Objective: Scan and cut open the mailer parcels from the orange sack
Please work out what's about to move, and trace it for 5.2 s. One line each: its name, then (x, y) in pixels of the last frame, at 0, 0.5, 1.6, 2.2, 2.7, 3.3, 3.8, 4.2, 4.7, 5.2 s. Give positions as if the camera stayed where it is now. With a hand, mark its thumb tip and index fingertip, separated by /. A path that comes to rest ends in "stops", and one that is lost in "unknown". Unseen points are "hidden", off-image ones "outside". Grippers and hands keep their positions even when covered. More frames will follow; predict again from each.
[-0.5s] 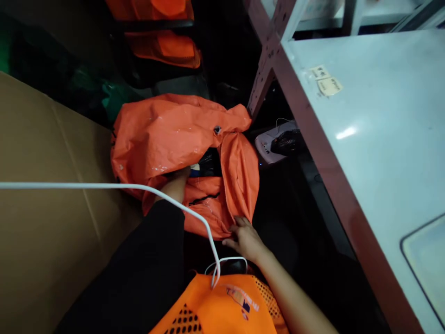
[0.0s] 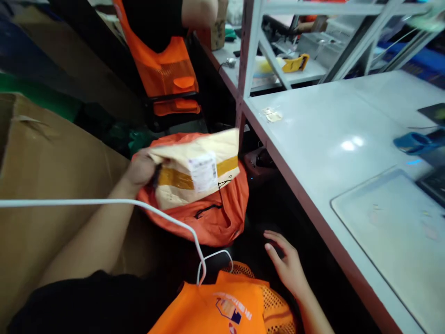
gray plastic mailer: hidden hidden (296, 128) outside (435, 263) (378, 229) (378, 247) stops
tan padded mailer with brown tape: (197, 170) hidden (328, 156) (321, 144) stops
right hand: (267, 244)/(262, 236) outside outside outside outside unknown

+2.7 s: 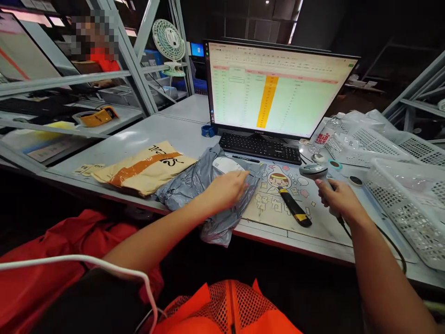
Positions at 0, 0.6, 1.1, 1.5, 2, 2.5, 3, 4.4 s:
gray plastic mailer: (212, 190) (208, 190) (214, 199) (214, 199) (214, 199) (214, 199) (223, 162) (222, 201)
gray barcode scanner: (317, 173) (273, 180) (301, 179) (306, 184) stops
black and yellow utility knife: (295, 207) (295, 207) (295, 207) (295, 207) (295, 207) (286, 201) (299, 180) (288, 203)
left hand: (250, 195)/(250, 182) (259, 212)/(259, 196) (215, 197)/(217, 179) (215, 196)/(215, 179) (215, 196)/(215, 180) (211, 239)/(222, 214) (167, 140)/(174, 148) (206, 170)/(206, 171)
right hand: (314, 181)/(319, 192) (284, 188)/(289, 199) (300, 185)/(309, 177) (277, 168)/(283, 161) (272, 165)/(281, 158) (273, 181)/(277, 166) (295, 188)/(291, 170) (222, 215)/(224, 221)

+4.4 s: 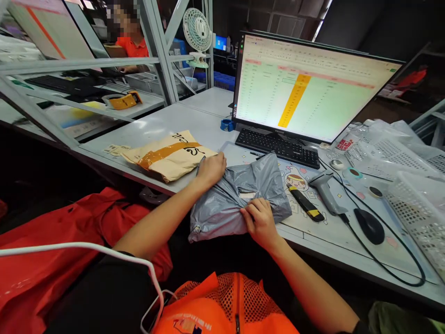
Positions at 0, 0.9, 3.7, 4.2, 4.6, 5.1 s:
gray plastic mailer: (238, 195) (232, 206) hidden hidden hidden hidden
gray barcode scanner: (325, 190) (325, 190) (325, 190) (322, 182) (313, 174) (286, 170)
pale yellow item in translucent white bag: hidden (243, 201) (233, 189) stops
left hand: (227, 162)/(226, 163) (219, 148)/(219, 143) (256, 185)/(252, 165) (265, 206)/(262, 183) (264, 194)/(263, 181) (263, 196)/(265, 183)
right hand: (243, 208)/(243, 214) (254, 252)/(264, 266) (411, 236)/(413, 225) (316, 189)/(326, 185) (315, 186)/(313, 184) (288, 181)/(288, 179)

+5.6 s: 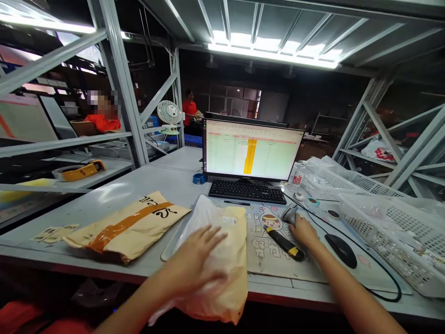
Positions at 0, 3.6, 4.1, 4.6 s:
tan padded mailer with brown tape: (129, 225) hidden hidden (190, 233)
gray barcode scanner: (291, 217) (300, 220) stops

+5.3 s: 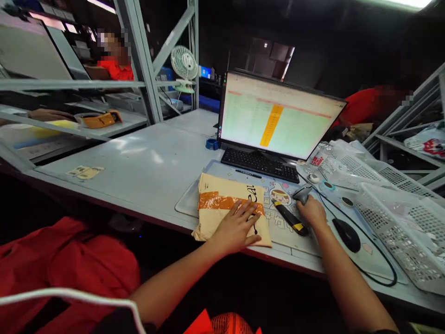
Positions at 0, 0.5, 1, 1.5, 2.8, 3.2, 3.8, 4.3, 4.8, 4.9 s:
tan padded mailer with brown tape: (232, 209) (232, 207) (233, 168) (243, 184) (204, 195) (204, 194) (209, 158) (234, 205) (232, 212) (229, 205)
gray barcode scanner: (302, 196) (303, 195) (303, 194) (347, 202) (309, 199) stops
black and yellow utility knife: (291, 218) (291, 218) (291, 218) (291, 218) (291, 218) (291, 218) (281, 208) (273, 201) (245, 209) (283, 194)
left hand: (262, 237)/(261, 214) (245, 250)/(253, 218) (210, 161)/(214, 171) (225, 174)/(229, 177) (184, 182)/(184, 197) (185, 181)/(184, 196) (191, 185)/(190, 174) (224, 195)/(224, 186) (225, 196)/(224, 199) (215, 192)/(215, 196)
right hand: (298, 200)/(306, 200) (301, 202)/(307, 200) (301, 201)/(307, 200) (351, 228)/(349, 228) (276, 180)/(285, 172) (273, 181)/(281, 173) (276, 211)/(278, 201) (266, 201)/(262, 192) (248, 205)/(247, 197) (275, 200)/(277, 200)

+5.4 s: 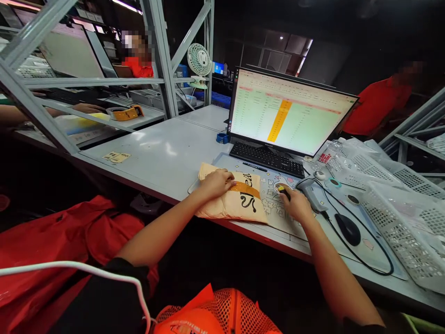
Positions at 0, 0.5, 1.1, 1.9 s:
tan padded mailer with brown tape: (233, 195) (234, 198) (238, 204) (217, 199)
black and yellow utility knife: (286, 192) (251, 194) (307, 212) (307, 212)
left hand: (235, 181)/(232, 181) (237, 183)/(237, 187) (249, 190)/(241, 189) (213, 150)/(210, 151)
right hand: (281, 194)/(282, 187) (246, 196)/(247, 186) (266, 198)/(262, 194) (214, 218)/(223, 221)

